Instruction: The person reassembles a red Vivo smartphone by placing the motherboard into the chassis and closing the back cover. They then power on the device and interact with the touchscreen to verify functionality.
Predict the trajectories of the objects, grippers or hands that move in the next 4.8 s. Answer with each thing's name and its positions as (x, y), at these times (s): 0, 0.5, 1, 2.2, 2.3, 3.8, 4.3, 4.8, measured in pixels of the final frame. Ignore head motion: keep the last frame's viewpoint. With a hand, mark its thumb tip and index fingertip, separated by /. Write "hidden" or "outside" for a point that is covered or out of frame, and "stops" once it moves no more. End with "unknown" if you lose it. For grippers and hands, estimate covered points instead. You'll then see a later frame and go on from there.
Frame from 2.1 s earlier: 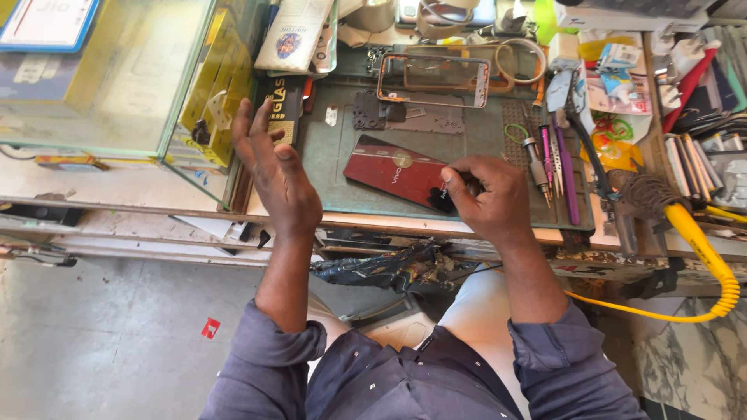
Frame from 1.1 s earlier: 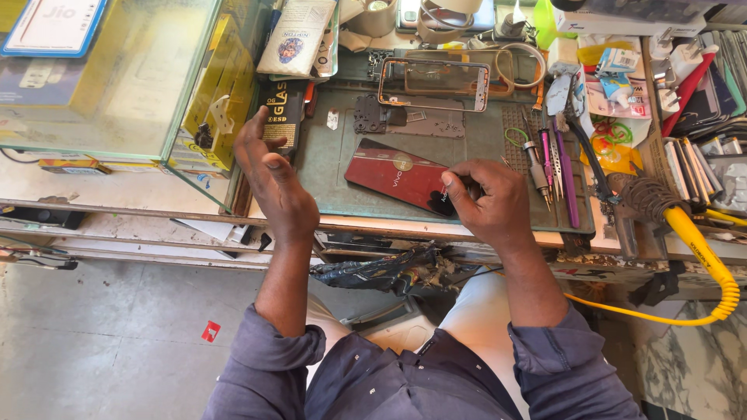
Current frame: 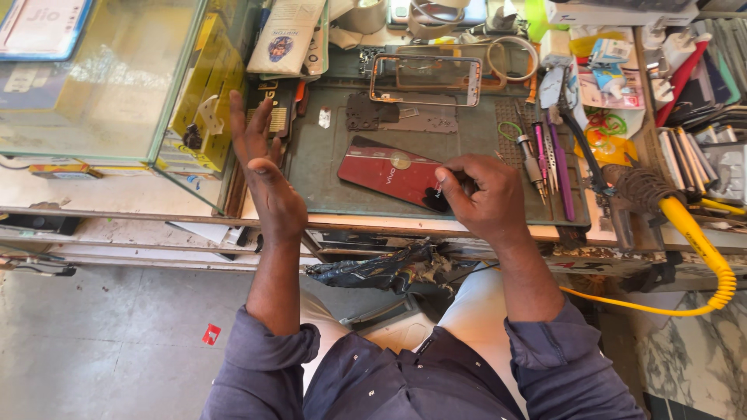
left hand: (251, 163)/(266, 101) (252, 164)/(256, 97) (252, 160)/(237, 91) (265, 152)/(261, 86) (265, 151)/(259, 85) (361, 161)/(346, 133) (361, 165)/(350, 143) (360, 165)/(349, 147)

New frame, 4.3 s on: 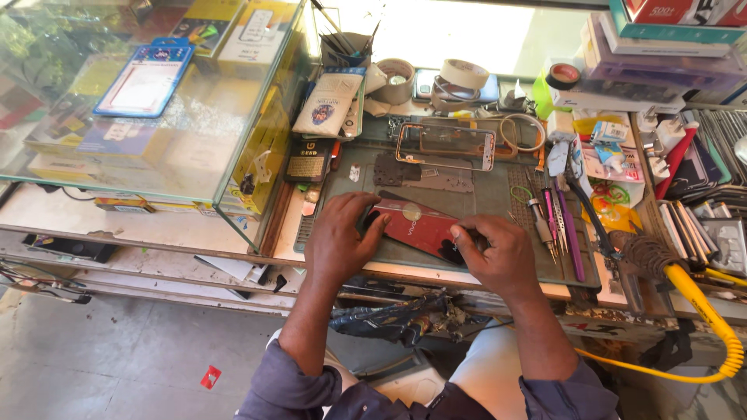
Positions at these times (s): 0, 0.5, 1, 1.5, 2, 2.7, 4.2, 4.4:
left hand: (386, 218)/(376, 198) (385, 217)/(375, 201) (385, 217)/(376, 201) (383, 216)/(373, 200) (384, 217)/(375, 201) (368, 212)/(373, 197) (370, 211)/(367, 202) (397, 226)/(394, 211)
right hand: (454, 229)/(461, 228) (455, 229)/(462, 227) (455, 230)/(462, 228) (452, 230)/(458, 226) (454, 230)/(459, 228) (454, 226)/(460, 227) (472, 218)/(463, 217) (457, 218)/(473, 231)

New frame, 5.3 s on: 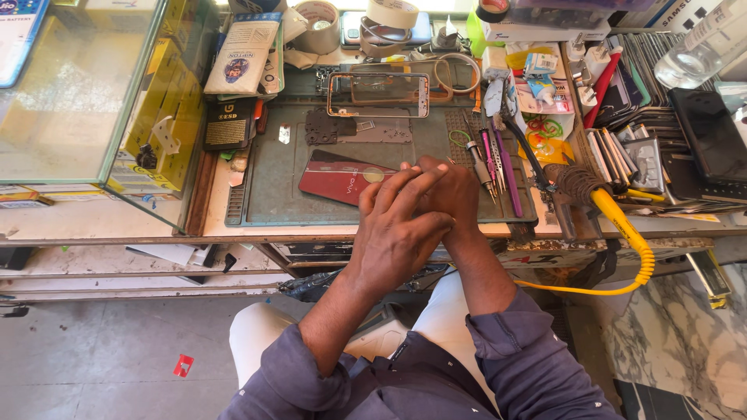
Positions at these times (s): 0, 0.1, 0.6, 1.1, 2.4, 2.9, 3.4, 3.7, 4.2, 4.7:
left hand: (442, 235)/(447, 225) (445, 235)/(446, 227) (439, 267)/(430, 257) (438, 249)/(484, 182) (312, 163)/(304, 159) (314, 167)/(306, 164) (312, 170)/(306, 166) (308, 167)/(304, 161) (291, 154)/(290, 140) (301, 158)/(297, 147)
right hand: (399, 166)/(424, 182) (400, 166)/(424, 183) (405, 164)/(424, 182) (398, 170)/(423, 185) (407, 166)/(419, 178) (402, 169)/(415, 181) (402, 167)/(416, 179) (404, 165)/(418, 177) (403, 162)/(417, 168) (386, 171)/(397, 168)

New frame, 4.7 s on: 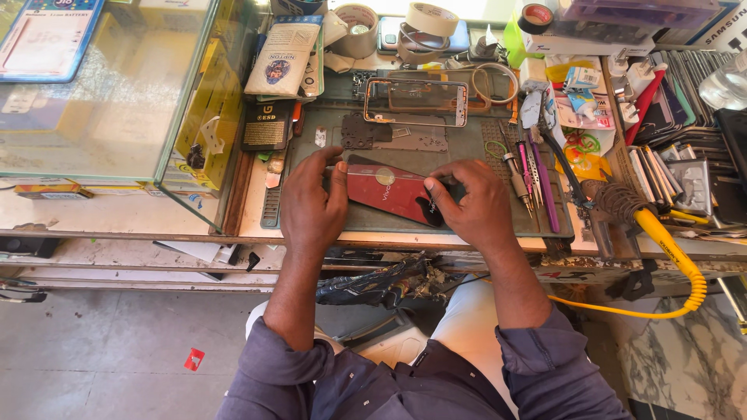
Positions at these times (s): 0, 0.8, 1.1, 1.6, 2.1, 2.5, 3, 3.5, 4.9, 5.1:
left hand: (343, 164)/(338, 152) (349, 169)/(343, 160) (406, 224)/(383, 147) (408, 226)/(381, 158) (408, 222)/(378, 153) (384, 204)/(360, 171) (368, 186)/(353, 160) (355, 180)/(347, 159) (371, 192)/(343, 137) (362, 185)/(336, 131)
right hand: (426, 181)/(436, 178) (403, 241)/(394, 177) (400, 240)/(393, 175) (401, 240)/(395, 175) (400, 242)/(396, 175) (399, 241)/(399, 177) (401, 238)/(401, 178) (405, 214)/(414, 173) (400, 197)/(397, 167) (400, 199)/(394, 170)

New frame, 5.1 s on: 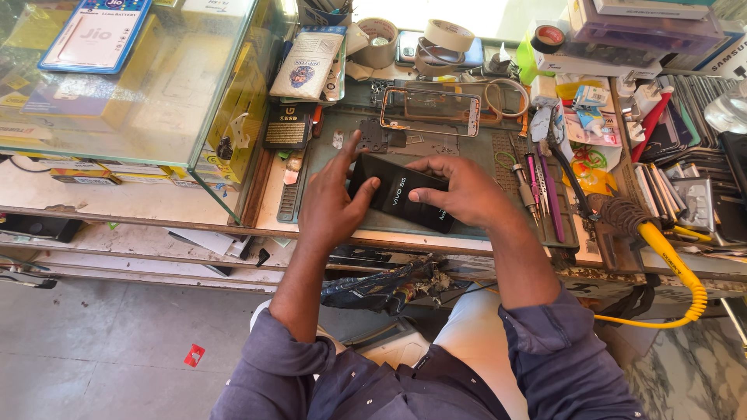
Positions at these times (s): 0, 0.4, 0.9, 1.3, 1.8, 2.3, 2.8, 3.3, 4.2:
Vivo smartphone: (403, 192) (397, 192) (406, 196) (411, 205) stops
left hand: (376, 183)/(354, 131) (369, 192)/(366, 165) (370, 213)/(375, 199) (390, 234)/(378, 207) (403, 238)/(394, 194) (404, 239)/(393, 196) (403, 236)/(391, 187) (403, 236)/(383, 210) (404, 237)/(381, 210)
right hand: (411, 199)/(406, 172) (411, 205)/(412, 178) (430, 206)/(424, 200) (431, 224)/(426, 214) stops

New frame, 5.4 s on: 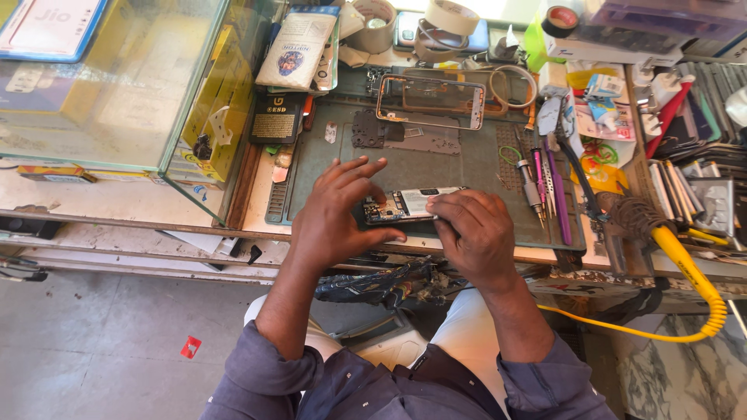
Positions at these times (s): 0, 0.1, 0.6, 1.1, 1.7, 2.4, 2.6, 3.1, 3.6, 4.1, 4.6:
Vivo smartphone: (416, 205) (415, 202) (415, 178) (413, 184) (411, 196) (402, 194) (403, 193) (411, 196) stops
left hand: (399, 240)/(377, 203) (400, 233)/(385, 196) (365, 172)/(374, 145) (374, 173)/(366, 130) (382, 187)/(361, 133) (395, 225)/(376, 138) (397, 225)/(375, 140) (397, 224)/(375, 142) (403, 222)/(372, 136) (403, 220)/(374, 137) (401, 222)/(377, 145)
right hand: (436, 218)/(434, 207) (439, 211)/(438, 199) (429, 183)/(436, 159) (424, 184)/(418, 154) (417, 190)/(415, 163) (412, 215)/(411, 160) (411, 215)/(414, 162) (421, 213)/(431, 171) (466, 179)/(459, 168) (473, 182)/(463, 172) (465, 181)/(461, 174)

